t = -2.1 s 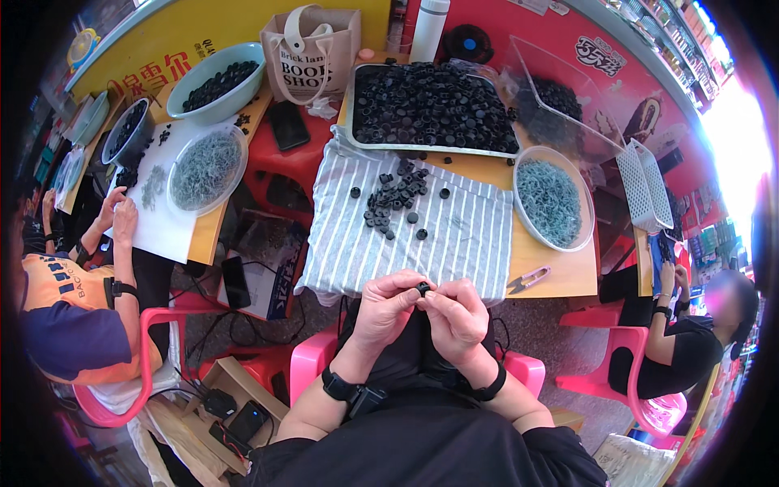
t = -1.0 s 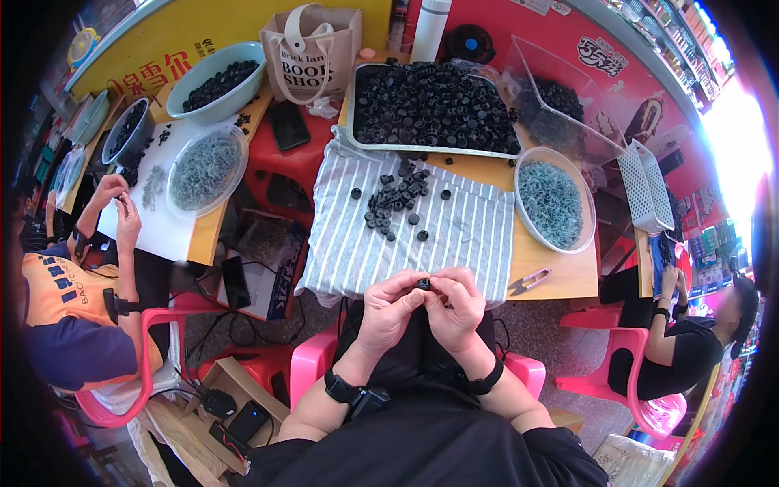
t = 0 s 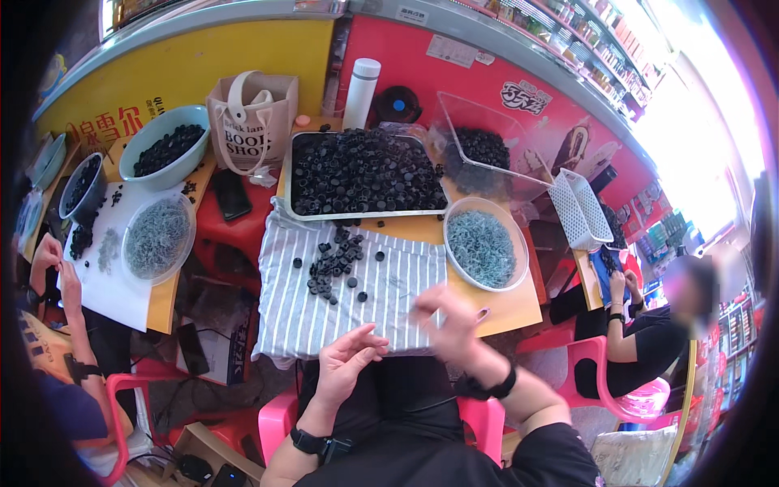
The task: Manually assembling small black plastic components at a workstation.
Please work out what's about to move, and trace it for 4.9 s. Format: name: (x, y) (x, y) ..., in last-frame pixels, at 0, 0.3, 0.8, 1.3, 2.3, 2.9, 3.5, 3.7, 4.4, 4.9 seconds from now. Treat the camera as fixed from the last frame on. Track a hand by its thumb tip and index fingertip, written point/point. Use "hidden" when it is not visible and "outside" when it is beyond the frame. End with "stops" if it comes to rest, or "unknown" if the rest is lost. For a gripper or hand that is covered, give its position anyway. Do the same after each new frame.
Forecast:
small black plastic cap: (362, 296) (362, 296) (370, 298) (369, 339) (376, 340) stops
small black plastic cap: hidden hidden hidden hidden hidden (368, 271) (396, 307) (391, 306) (387, 303) (396, 306)
right hand: (420, 304)/(422, 297) (498, 172)/(504, 156) (378, 305)/(374, 295) (402, 313)/(402, 305) (415, 287)/(409, 281) (367, 277)/(365, 269) (396, 313)/(399, 303) (393, 314)/(396, 306) (392, 308)/(395, 305) (402, 306)/(405, 302)

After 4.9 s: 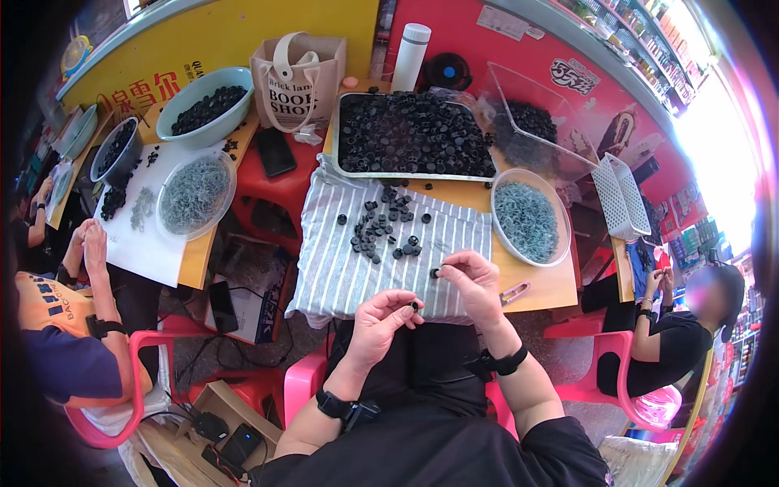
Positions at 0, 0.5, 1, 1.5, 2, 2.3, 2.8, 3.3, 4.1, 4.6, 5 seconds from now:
tiny dark plastic insert: hidden (446, 285) (446, 285) (446, 285) (446, 285) (448, 288) (451, 293) (427, 309) hidden hidden hidden
right hand: (441, 273)/(444, 269) (454, 270)/(452, 265) (458, 283)/(458, 281) (453, 285)/(453, 283) (454, 289)/(452, 285) (447, 292)/(443, 284) (451, 299)/(455, 283) (429, 312)/(434, 306) (416, 315)/(421, 308) (411, 316)/(420, 311) (406, 317)/(419, 314)

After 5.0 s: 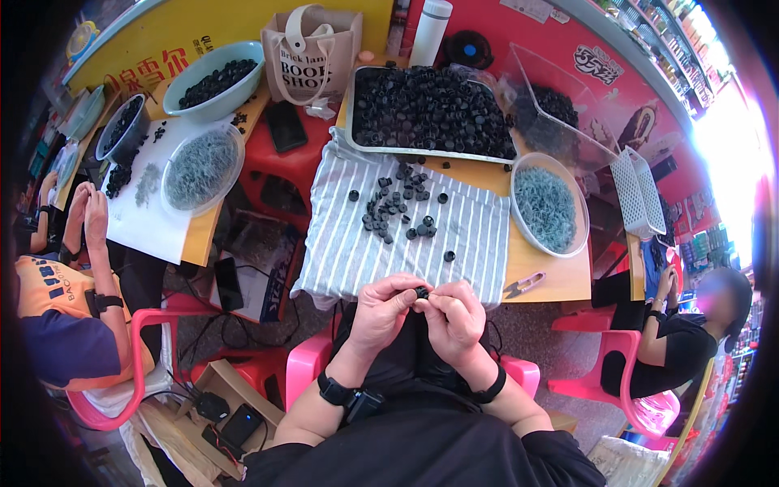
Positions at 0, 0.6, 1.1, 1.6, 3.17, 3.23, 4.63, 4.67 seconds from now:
small black plastic cap: (449, 256) (449, 256) (449, 256) (449, 256) (449, 256) (449, 256) (415, 282) (416, 281)
left hand: (412, 295)/(420, 285) (409, 295)/(417, 283) (409, 294)/(415, 281) (409, 294)/(416, 283) (414, 300)/(416, 267) (417, 297)/(420, 265) (408, 288)/(413, 275) (409, 288)/(413, 275)
right hand: (417, 303)/(432, 301) (414, 300)/(429, 301) (412, 298)/(428, 300) (409, 296)/(427, 299) (574, 125)/(583, 114) (566, 136)/(570, 128) (450, 268)/(448, 259) (453, 258)/(452, 247)

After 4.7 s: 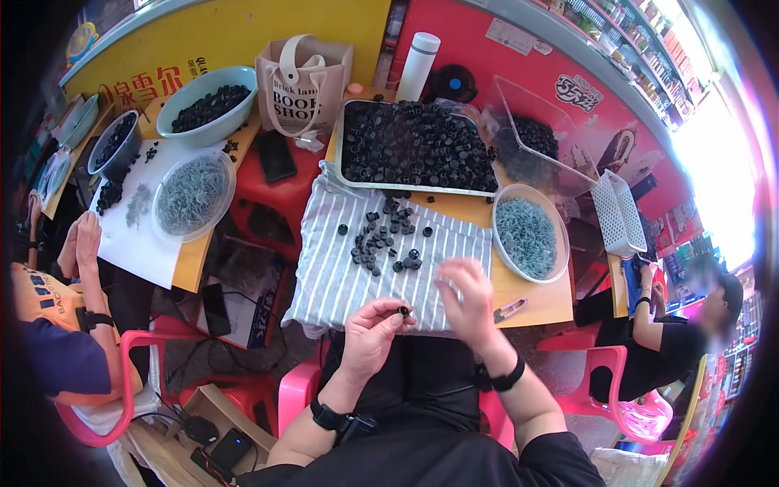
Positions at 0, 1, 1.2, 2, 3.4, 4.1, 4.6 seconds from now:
right hand: (439, 288)/(438, 278) (405, 254)/(406, 252) (403, 257)/(406, 255) (398, 262)/(399, 262) (434, 317)/(436, 309) (410, 327)/(417, 320) (410, 325)/(417, 318)

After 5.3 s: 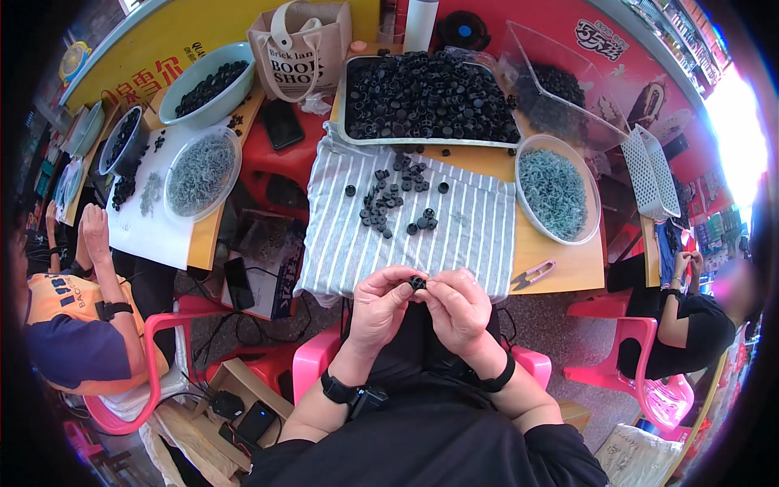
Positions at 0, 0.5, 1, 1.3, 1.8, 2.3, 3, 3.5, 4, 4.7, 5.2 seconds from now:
small black plastic cap: (417, 282) (418, 285) (419, 286) (419, 286) (416, 280) (414, 281) (461, 280) hidden hidden hidden hidden
left hand: (405, 287)/(412, 271) (408, 288)/(416, 274) (408, 289)/(419, 277) (409, 288)/(421, 278) (421, 297)/(423, 274) (417, 293)/(418, 263) (422, 295)/(430, 273) (423, 291)/(430, 271) stops
right hand: (423, 291)/(431, 285) (420, 295)/(426, 289) (416, 298)/(424, 291) (411, 296)/(428, 289) (411, 286)/(428, 280) (421, 288)/(426, 273) (444, 279)/(471, 290) (579, 110)/(588, 112) (435, 236)/(433, 221) (429, 228)/(419, 221) (436, 266)/(439, 264)

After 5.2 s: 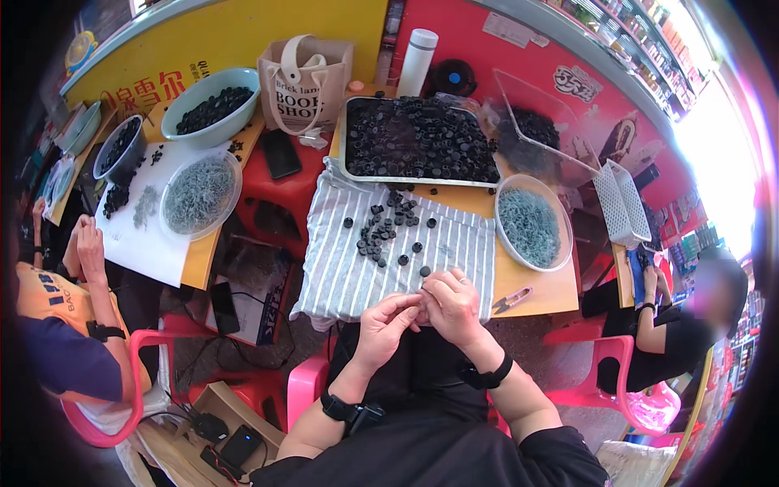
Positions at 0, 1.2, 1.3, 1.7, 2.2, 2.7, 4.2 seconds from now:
right hand: (424, 292)/(427, 290) (450, 258)/(447, 251) (450, 258)/(447, 251) (424, 253)/(422, 250) (405, 230)/(401, 228) (400, 236)/(395, 232) (420, 265)/(418, 258)

